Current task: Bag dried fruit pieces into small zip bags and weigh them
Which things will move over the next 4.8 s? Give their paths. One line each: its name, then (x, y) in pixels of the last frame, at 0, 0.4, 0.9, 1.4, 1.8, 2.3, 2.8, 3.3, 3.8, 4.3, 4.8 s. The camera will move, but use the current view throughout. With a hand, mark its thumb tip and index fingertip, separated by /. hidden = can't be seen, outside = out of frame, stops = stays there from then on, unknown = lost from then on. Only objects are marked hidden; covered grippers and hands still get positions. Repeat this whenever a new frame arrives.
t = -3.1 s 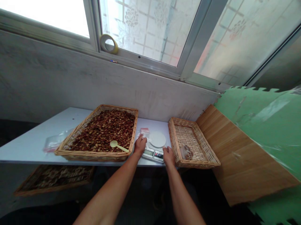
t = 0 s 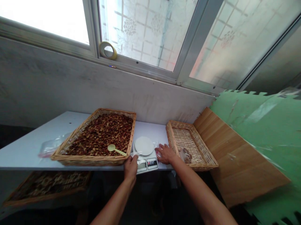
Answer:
small clear zip bag: (135, 156) (137, 151) (140, 150) (143, 176) (140, 191) (131, 209) (123, 205) (126, 206) (124, 203) (123, 201) (126, 199)
left hand: (138, 155)/(137, 159) (139, 151)/(139, 155) (140, 148)/(141, 151) (143, 171)/(144, 173) (140, 188)/(141, 192) (131, 202)/(132, 208) (121, 200)/(125, 202) (128, 203)/(133, 198) (126, 198)/(116, 206) (124, 199)/(118, 210) (126, 205)/(127, 202)
right hand: (158, 157)/(156, 149) (176, 154)/(178, 148) (174, 158)/(174, 158) (172, 157)/(173, 153) (145, 190)/(142, 186) (156, 175)/(155, 171) (160, 171)/(161, 166) (135, 197)/(134, 197) (133, 201)/(135, 191) (126, 197)/(127, 199) (132, 192)/(130, 196)

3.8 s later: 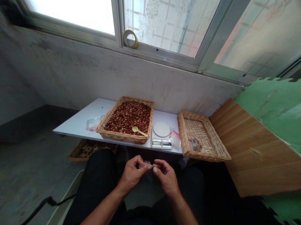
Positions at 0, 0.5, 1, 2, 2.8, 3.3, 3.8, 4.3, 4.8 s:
small clear zip bag: (148, 168) (148, 167) (149, 167) (147, 165) (146, 165) (142, 166) (139, 155) (118, 126) (121, 122)
pale yellow plastic spoon: (138, 131) (138, 131) (138, 131) (138, 131) (138, 131) (138, 131) (138, 131) (138, 131) (146, 123)
left hand: (150, 165)/(143, 169) (148, 165)/(144, 171) (150, 170)/(150, 168) (143, 165)/(145, 167) (143, 165)/(146, 161) (144, 173)/(147, 155) (139, 157)/(142, 148) (121, 127)/(119, 120) (122, 122)/(121, 116)
right hand: (155, 168)/(155, 162) (150, 164)/(150, 166) (153, 163)/(152, 165) (150, 165)/(150, 164) (151, 164)/(151, 163) (145, 163)/(147, 162) (142, 153)/(143, 153) (141, 132)/(144, 133) (149, 123)/(149, 126)

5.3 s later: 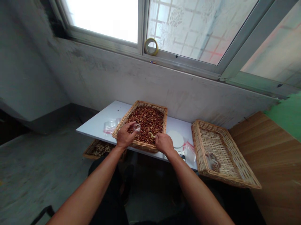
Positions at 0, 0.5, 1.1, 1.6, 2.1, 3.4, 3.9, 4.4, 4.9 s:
pale yellow plastic spoon: (153, 136) (148, 133) (150, 125) (142, 128) (141, 128) (157, 128) (150, 129) (148, 128) (150, 131)
right hand: (157, 135)/(157, 140) (150, 133)/(149, 137) (157, 125)/(154, 129) (145, 127)/(146, 130) (143, 129)/(145, 130) (160, 127)/(160, 130) (153, 129)/(151, 132) (150, 130)/(148, 131) unknown

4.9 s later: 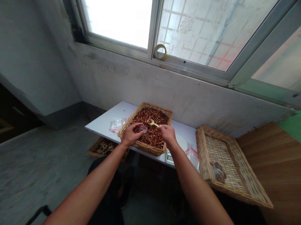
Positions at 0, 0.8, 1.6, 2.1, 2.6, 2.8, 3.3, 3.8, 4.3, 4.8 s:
small clear zip bag: (143, 130) (143, 130) (150, 125) (149, 131) (152, 134) (167, 131) (179, 145) stops
pale yellow plastic spoon: (154, 133) (158, 138) (158, 143) stops
left hand: (146, 132)/(143, 124) (146, 132)/(143, 124) (144, 133)/(143, 122) (146, 136)/(147, 127) (147, 136)/(145, 135) stops

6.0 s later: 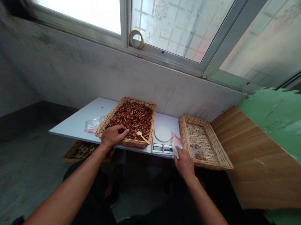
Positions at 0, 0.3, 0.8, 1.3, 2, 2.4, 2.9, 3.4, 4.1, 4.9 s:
small clear zip bag: hidden hidden hidden hidden hidden hidden hidden hidden (161, 156) (154, 159)
left hand: (129, 130)/(127, 131) (129, 129)/(127, 131) (128, 130)/(127, 131) (128, 130)/(126, 131) (129, 130)/(127, 131) (129, 130)/(127, 131) (128, 130)/(127, 131) (128, 130)/(126, 131) (156, 154)/(160, 154) (154, 161)/(148, 164)
right hand: (177, 155)/(176, 147) (177, 156)/(179, 146) (178, 154)/(177, 152) (181, 151)/(180, 149) (177, 148)/(176, 147) (180, 151)/(179, 148) (182, 151)/(181, 149) unknown

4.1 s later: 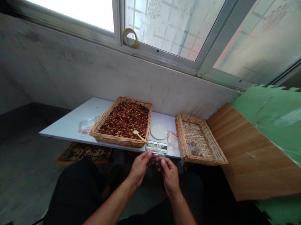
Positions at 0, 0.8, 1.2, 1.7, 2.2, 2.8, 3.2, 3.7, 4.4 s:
small clear zip bag: (158, 154) (151, 158) (150, 160) (150, 161) (149, 161) (152, 164) (146, 167) (145, 165) (137, 161)
left hand: (153, 152)/(156, 152) (150, 159)/(145, 163) (149, 162)/(145, 168) (152, 167)/(151, 162) (147, 165)/(147, 169) (148, 175)/(152, 153) (148, 175)/(153, 157) (145, 173)/(149, 156) (143, 166)/(144, 152)
right hand: (162, 160)/(159, 159) (157, 159)/(155, 159) (152, 160)/(152, 161) (155, 160)/(152, 160) (151, 165)/(149, 165) (154, 161)/(155, 162) (148, 166)/(151, 163) (147, 165)/(150, 164) (143, 165)/(139, 164)

